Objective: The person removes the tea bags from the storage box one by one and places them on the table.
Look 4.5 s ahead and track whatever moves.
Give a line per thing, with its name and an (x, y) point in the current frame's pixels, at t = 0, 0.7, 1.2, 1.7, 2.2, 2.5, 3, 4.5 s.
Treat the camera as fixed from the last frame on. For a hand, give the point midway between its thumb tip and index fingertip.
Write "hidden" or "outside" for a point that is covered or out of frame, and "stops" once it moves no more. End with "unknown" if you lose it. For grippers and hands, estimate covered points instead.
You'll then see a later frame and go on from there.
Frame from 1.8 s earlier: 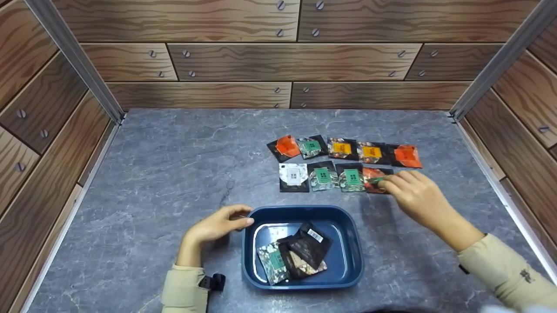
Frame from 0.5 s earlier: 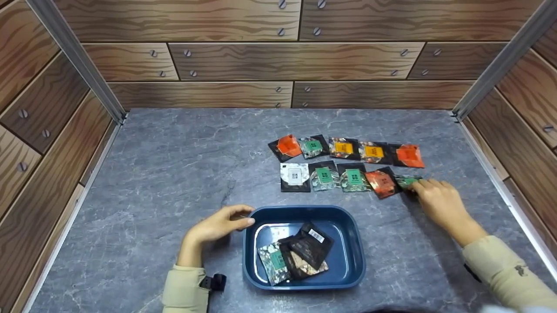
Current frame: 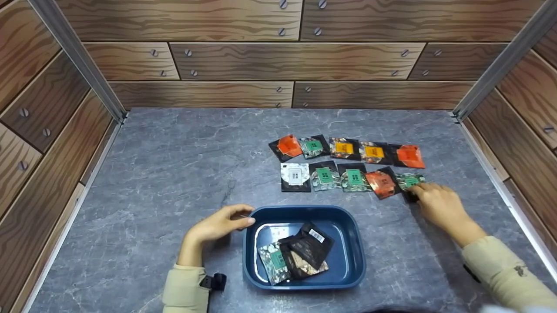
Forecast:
right hand: (418, 196) (405, 197) (382, 203) (352, 226) (332, 250) (313, 261) (303, 250) (321, 236)

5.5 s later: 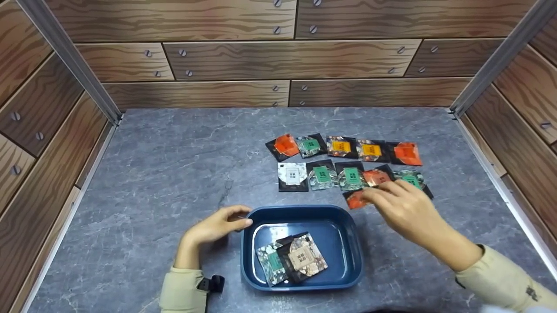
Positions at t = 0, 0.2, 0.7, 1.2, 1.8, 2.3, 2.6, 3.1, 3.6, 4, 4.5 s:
orange and black tea bag: (357, 199) (361, 197) (354, 205) (353, 211) stops
left hand: (261, 220) (262, 220) (262, 220) (263, 220) (263, 217) (265, 214) (265, 211) stops
right hand: (369, 199) (372, 197) (367, 204) (365, 213) (365, 217) (365, 217) (366, 217) (365, 214) (346, 214) (321, 229) (299, 259)

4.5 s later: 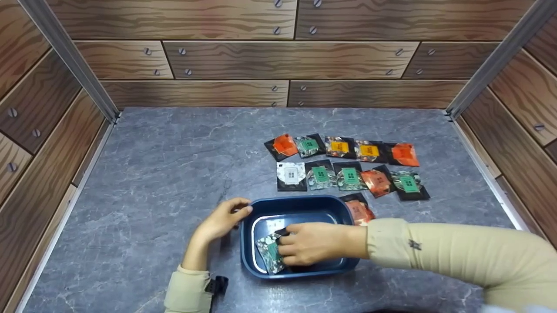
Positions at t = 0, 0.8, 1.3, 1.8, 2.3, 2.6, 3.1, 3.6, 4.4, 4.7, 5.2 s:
beige tea bag: hidden hidden (305, 255) (310, 232) (340, 199) (363, 187) (387, 192) (388, 208) stops
right hand: (298, 258) (293, 257) (306, 242) (324, 221) (354, 198) (380, 185) (401, 188) (403, 199) (401, 204) (397, 204) (378, 210)

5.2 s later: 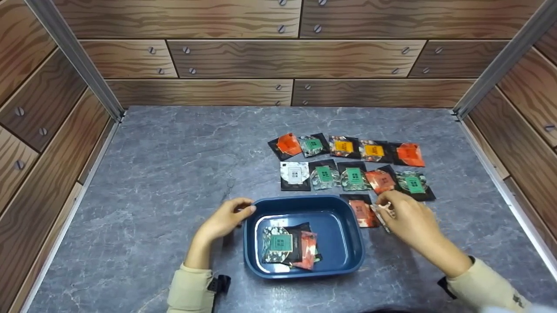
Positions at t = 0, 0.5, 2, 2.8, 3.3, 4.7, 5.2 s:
teal patterned tea bag: (282, 244) (282, 244) (270, 243) (275, 255) (293, 248) (377, 196) (418, 195)
right hand: (382, 210) (348, 222) (289, 255) (275, 245) (295, 235) (391, 191) (431, 188)

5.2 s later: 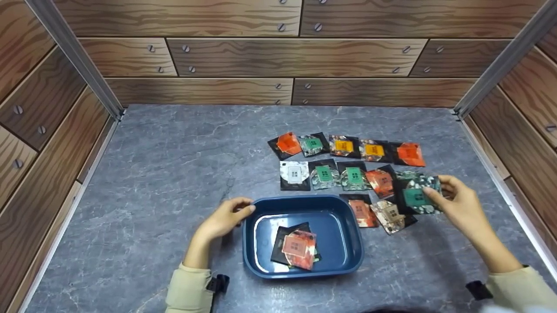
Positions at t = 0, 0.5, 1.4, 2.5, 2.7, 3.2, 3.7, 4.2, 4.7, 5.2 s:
teal patterned tea bag: (418, 196) (428, 213) (426, 219) stops
red tea bag: (294, 248) (294, 248) (294, 248) (294, 248) (294, 248) (294, 248) (294, 248) (297, 268) (301, 234) (301, 234)
right hand: (431, 188) (438, 200) (438, 206) (393, 202) (373, 211) (338, 231) (310, 247) (293, 253) (278, 260) (278, 261)

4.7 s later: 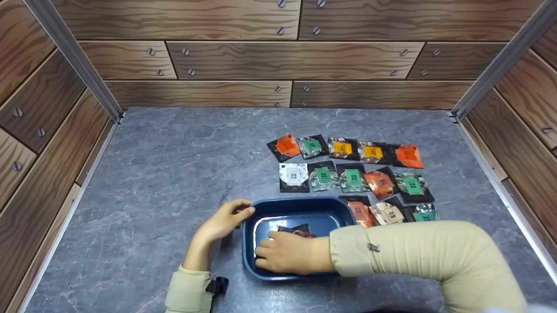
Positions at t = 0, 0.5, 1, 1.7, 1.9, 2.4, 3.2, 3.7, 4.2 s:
red tea bag: (300, 234) (300, 234) (308, 231) (322, 225) (345, 215) (383, 201) (377, 241) (373, 244) (373, 244)
right hand: (278, 263) (277, 263) (287, 261) (334, 217) (354, 209) (392, 193) (376, 225) (372, 228) (373, 222)

